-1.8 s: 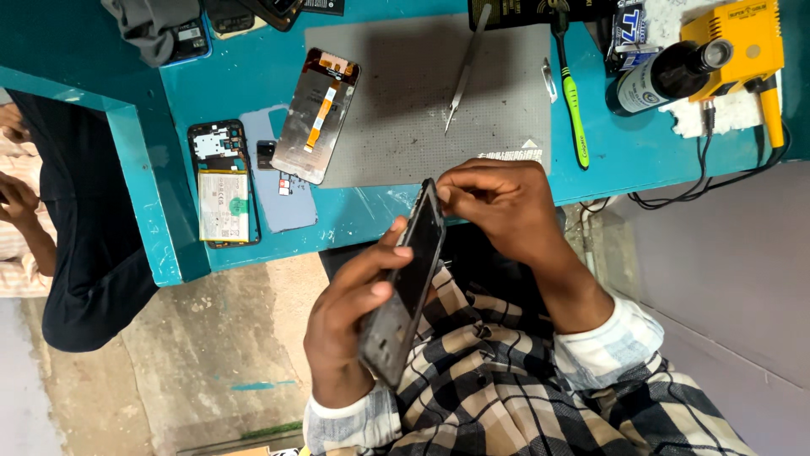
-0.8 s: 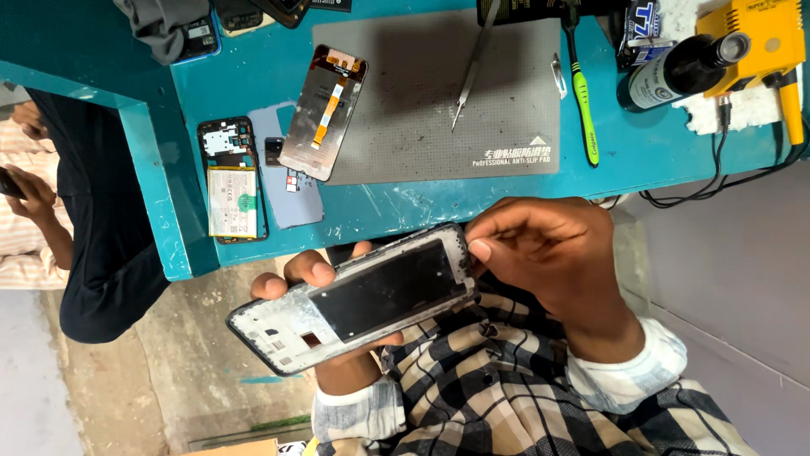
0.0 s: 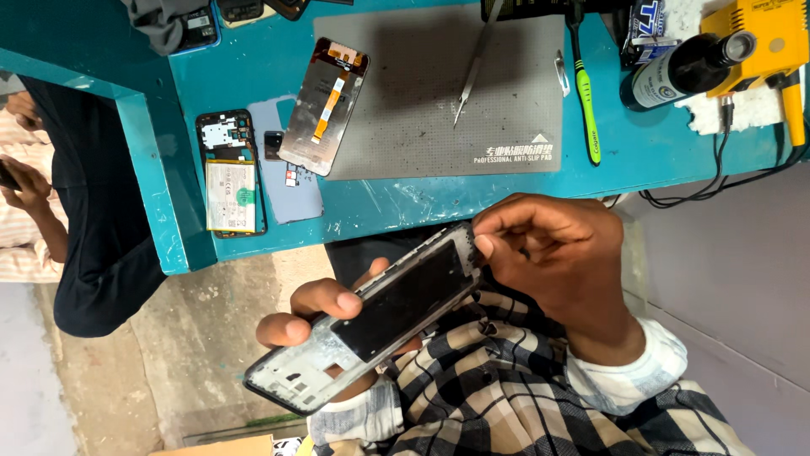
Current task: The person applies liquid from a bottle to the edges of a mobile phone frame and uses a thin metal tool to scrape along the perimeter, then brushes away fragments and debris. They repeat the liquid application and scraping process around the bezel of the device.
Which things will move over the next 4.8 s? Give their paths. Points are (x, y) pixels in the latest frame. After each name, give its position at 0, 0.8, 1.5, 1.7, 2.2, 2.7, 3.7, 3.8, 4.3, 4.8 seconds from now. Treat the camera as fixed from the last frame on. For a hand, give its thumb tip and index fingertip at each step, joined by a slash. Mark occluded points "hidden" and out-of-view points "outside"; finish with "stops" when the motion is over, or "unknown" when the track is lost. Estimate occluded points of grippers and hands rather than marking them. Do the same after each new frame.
gray and black phone frame: (367, 317) (380, 189) (378, 164) (377, 164) (387, 149) (390, 149) stops
metal tweezers: (476, 62) (484, 65) (516, 138) (493, 154) (489, 152) (502, 143) (522, 124) (517, 131) (506, 146) (507, 148)
left hand: (373, 365)/(312, 323) (425, 218)/(346, 178) (321, 159)/(366, 131) (341, 155)/(372, 131) (420, 200)/(359, 114) (421, 199)/(358, 112) (419, 201)/(351, 116) (419, 203)/(353, 116) (421, 200)/(363, 113) (421, 203)/(361, 112)
right hand: (479, 239)/(479, 231) (448, 87)/(481, 102) (467, 170)/(468, 152) (455, 184)/(450, 160) (451, 186)/(453, 156) (452, 179)/(457, 149) (473, 164)/(475, 142) (469, 165)/(469, 137) (456, 179)/(460, 149) (455, 180)/(461, 151)

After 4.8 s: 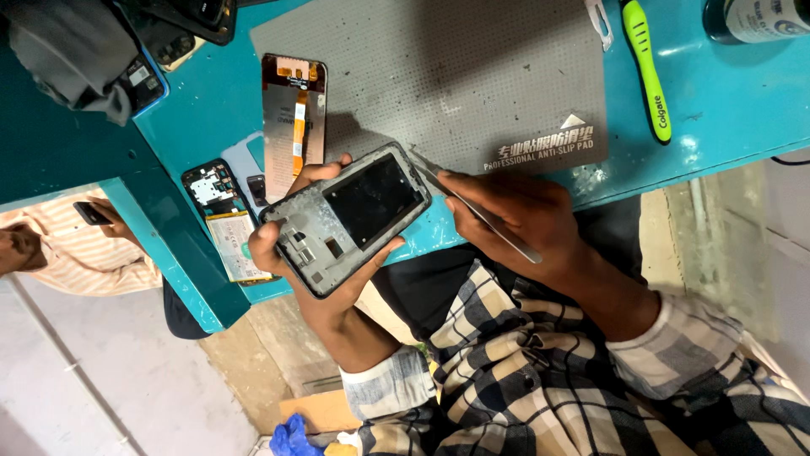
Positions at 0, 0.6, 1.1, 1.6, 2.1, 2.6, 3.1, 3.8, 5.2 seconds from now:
left hand: (411, 245)/(276, 219) (410, 246)/(271, 219) (405, 240)/(268, 216) (404, 242)/(266, 217) (402, 242)/(267, 216) (401, 244)/(264, 217) (400, 241)/(259, 217) (398, 241)/(260, 217) (404, 239)/(273, 213)

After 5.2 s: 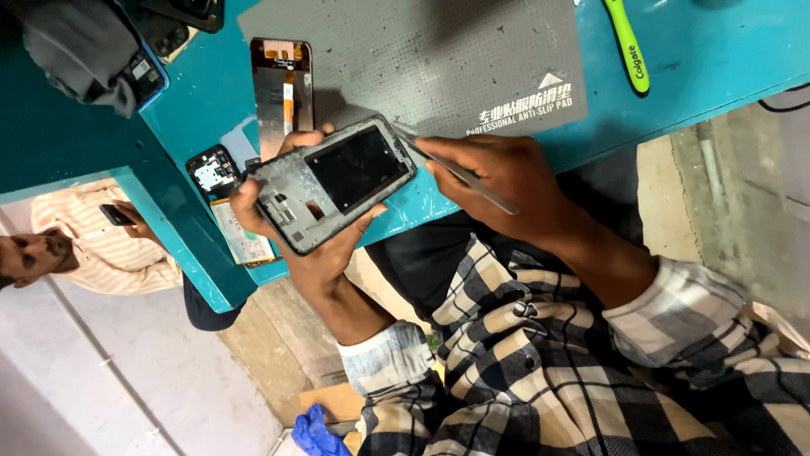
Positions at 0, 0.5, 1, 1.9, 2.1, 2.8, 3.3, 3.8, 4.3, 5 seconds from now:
gray and black phone frame: (333, 181) (351, 167) (354, 168) (352, 166) (352, 167) (350, 168) stops
metal tweezers: (456, 168) (452, 160) (447, 161) (450, 164) (446, 162) (439, 157) (442, 158) (442, 156) (440, 148) (438, 149)
left hand: (392, 211)/(251, 182) (410, 197)/(300, 148) (408, 197)/(301, 145) (407, 200)/(291, 149) (407, 200)/(291, 149) (404, 202)/(288, 156) (401, 202)/(284, 158) (399, 201)/(282, 155) (403, 202)/(284, 158) (398, 202)/(273, 158)
right hand: (428, 173)/(420, 141) (432, 168)/(424, 135) (437, 167)/(426, 132) (436, 168)/(427, 133) (432, 166)/(423, 130) (424, 159)/(418, 125) (431, 159)/(423, 133) (428, 157)/(420, 129) (428, 150)/(419, 122) (426, 151)/(417, 121)

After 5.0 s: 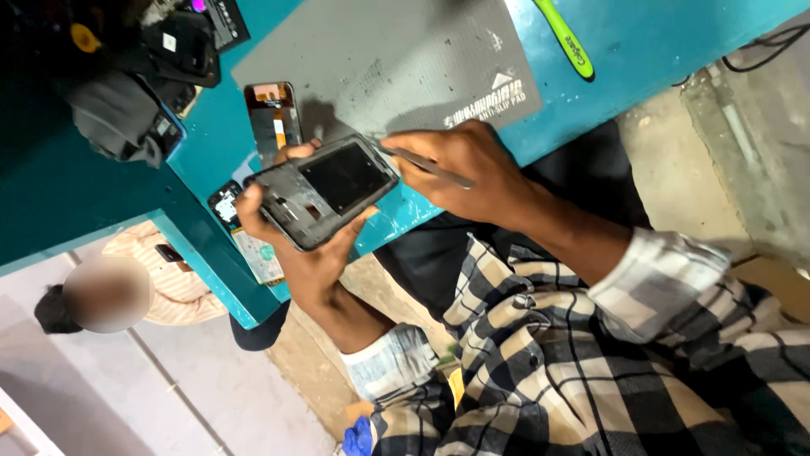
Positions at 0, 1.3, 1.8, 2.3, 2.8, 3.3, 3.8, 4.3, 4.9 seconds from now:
gray and black phone frame: (323, 189) (328, 189) (325, 193) (313, 200) (292, 244) (266, 275) (222, 291) (203, 300) (202, 301)
metal tweezers: (421, 162) (423, 159) (429, 160) (447, 161) (399, 77) stops
green and black toothbrush: (549, 10) (549, 10) (549, 10) (549, 10) outside (416, 151) (334, 284) (344, 325) (317, 314)
left hand: (379, 215)/(255, 188) (382, 214)/(259, 180) (382, 214)/(258, 184) (370, 216)/(238, 202) (341, 275)/(191, 258) (278, 326)/(197, 223) (237, 357)/(172, 226) (230, 361)/(144, 242) (226, 362)/(142, 241)
right hand: (400, 166)/(388, 140) (399, 163)/(392, 140) (403, 163)/(393, 138) (407, 168)/(397, 135) (471, 7)/outside (471, 83)/(430, 34) (403, 239)/(369, 225) (411, 275)/(371, 273) (389, 261)/(358, 247)

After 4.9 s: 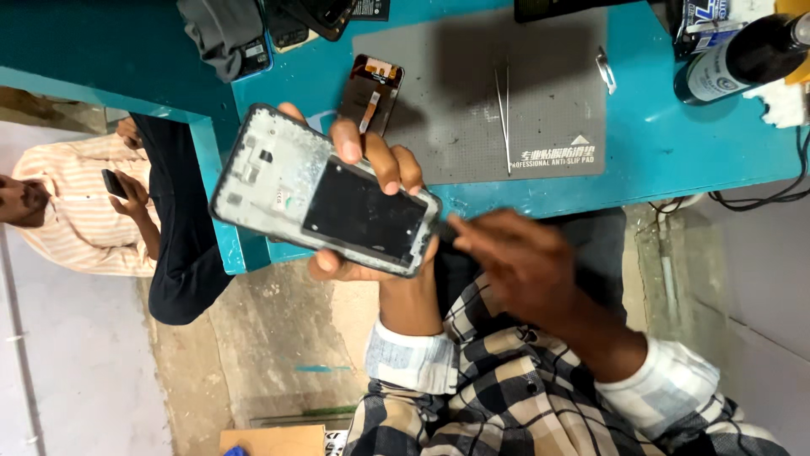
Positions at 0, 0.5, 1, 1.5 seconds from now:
green and black toothbrush: (453, 236) (459, 242) (458, 267) (458, 259)
left hand: (326, 257)/(293, 118) (322, 268)/(299, 134) (319, 266)/(297, 126) (308, 248)/(317, 123)
right hand: (463, 244)/(451, 218) (474, 246)/(461, 223) (490, 266)/(467, 245) (464, 265)/(454, 228)

